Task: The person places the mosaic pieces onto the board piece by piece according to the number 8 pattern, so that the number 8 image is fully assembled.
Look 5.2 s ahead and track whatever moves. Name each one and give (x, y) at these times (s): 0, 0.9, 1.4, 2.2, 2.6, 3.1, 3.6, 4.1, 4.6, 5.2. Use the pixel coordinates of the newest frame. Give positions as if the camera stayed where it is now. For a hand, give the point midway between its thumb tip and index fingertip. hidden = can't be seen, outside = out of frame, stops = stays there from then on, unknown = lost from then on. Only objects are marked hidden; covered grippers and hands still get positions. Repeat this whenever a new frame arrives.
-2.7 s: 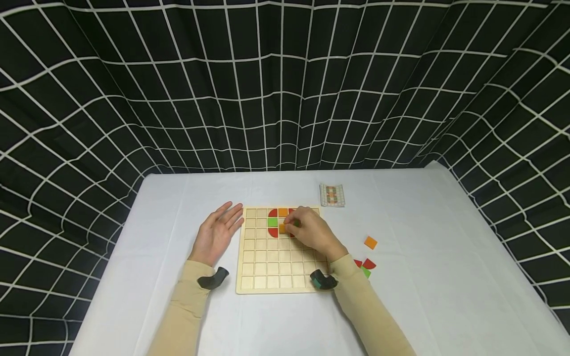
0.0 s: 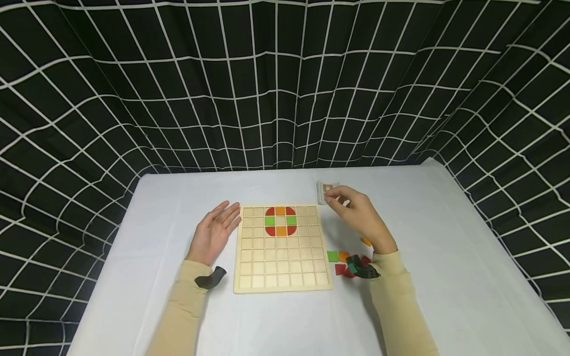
red quarter-circle tile: (366, 260) (366, 260) (367, 262) (367, 263) (368, 261) (361, 245) (345, 233) (328, 223) (313, 220) (304, 224)
right hand: (332, 198) (369, 244) (371, 263) (370, 268) (372, 264) (367, 245) (351, 234) (332, 223) (318, 216) (309, 222)

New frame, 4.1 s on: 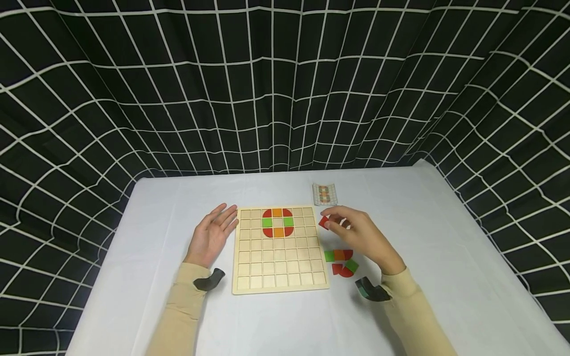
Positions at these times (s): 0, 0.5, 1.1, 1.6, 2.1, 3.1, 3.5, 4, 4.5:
red quarter-circle tile: (324, 222) (310, 220) (301, 224) (294, 232) (290, 240) stops
right hand: (328, 222) (315, 216) (306, 223) (299, 231) (296, 238) (295, 242) (293, 233) (321, 218) (356, 215)

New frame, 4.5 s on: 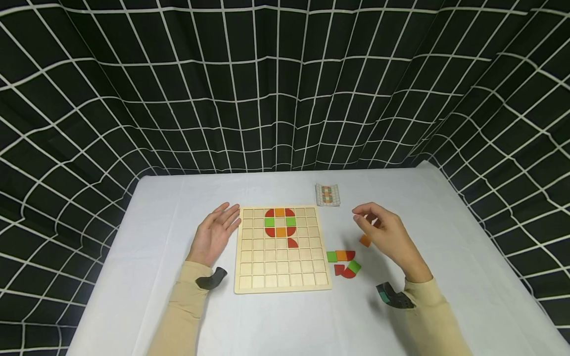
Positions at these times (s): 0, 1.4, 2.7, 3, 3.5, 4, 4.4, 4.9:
orange square tile: (365, 240) (365, 240) (358, 233) (345, 226) (317, 217) (293, 218) (286, 226) (282, 232)
right hand: (360, 216) (373, 239) (365, 234) (353, 224) (324, 216) (299, 217) (292, 223) (288, 231)

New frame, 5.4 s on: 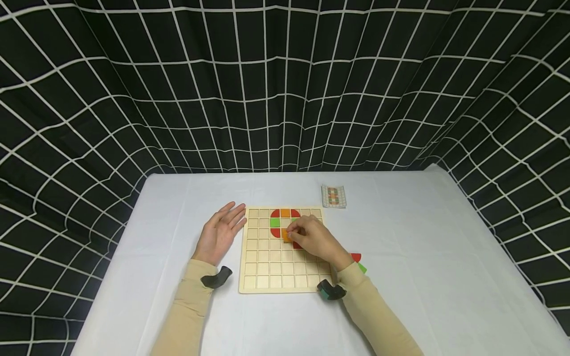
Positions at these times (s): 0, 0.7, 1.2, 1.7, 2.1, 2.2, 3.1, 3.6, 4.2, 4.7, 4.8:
right hand: (293, 236) (291, 241) (291, 242) (292, 243) (291, 244) (291, 244) (308, 228) (353, 231) (367, 246) (361, 257) (360, 258)

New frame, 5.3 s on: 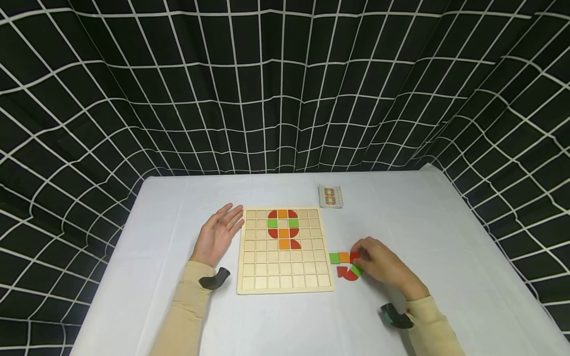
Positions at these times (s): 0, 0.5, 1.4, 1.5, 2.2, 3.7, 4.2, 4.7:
red quarter-circle tile: (354, 257) (356, 258) (360, 242) (361, 239) (342, 231) (278, 228) (272, 241) (273, 245)
right hand: (359, 260) (360, 256) (363, 239) (362, 237) (348, 230) (284, 226) (278, 236) (278, 240)

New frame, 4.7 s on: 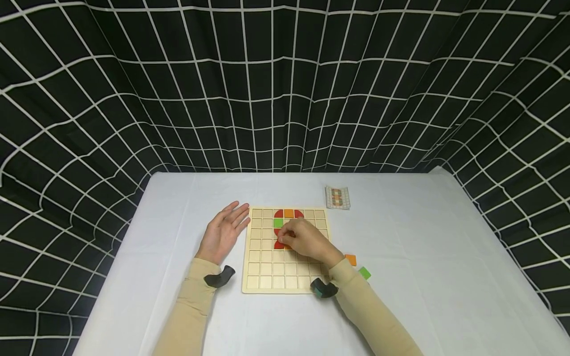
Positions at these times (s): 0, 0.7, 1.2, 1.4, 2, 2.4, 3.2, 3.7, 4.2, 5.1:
green square tile: (341, 261) (341, 261) (341, 261) (341, 261) (341, 261) (341, 261) (341, 260) (341, 260) (343, 258) (323, 236)
right hand: (284, 240) (285, 242) (293, 227) (298, 222) (333, 228) (347, 241) (347, 261) (347, 262) (352, 257) (331, 236)

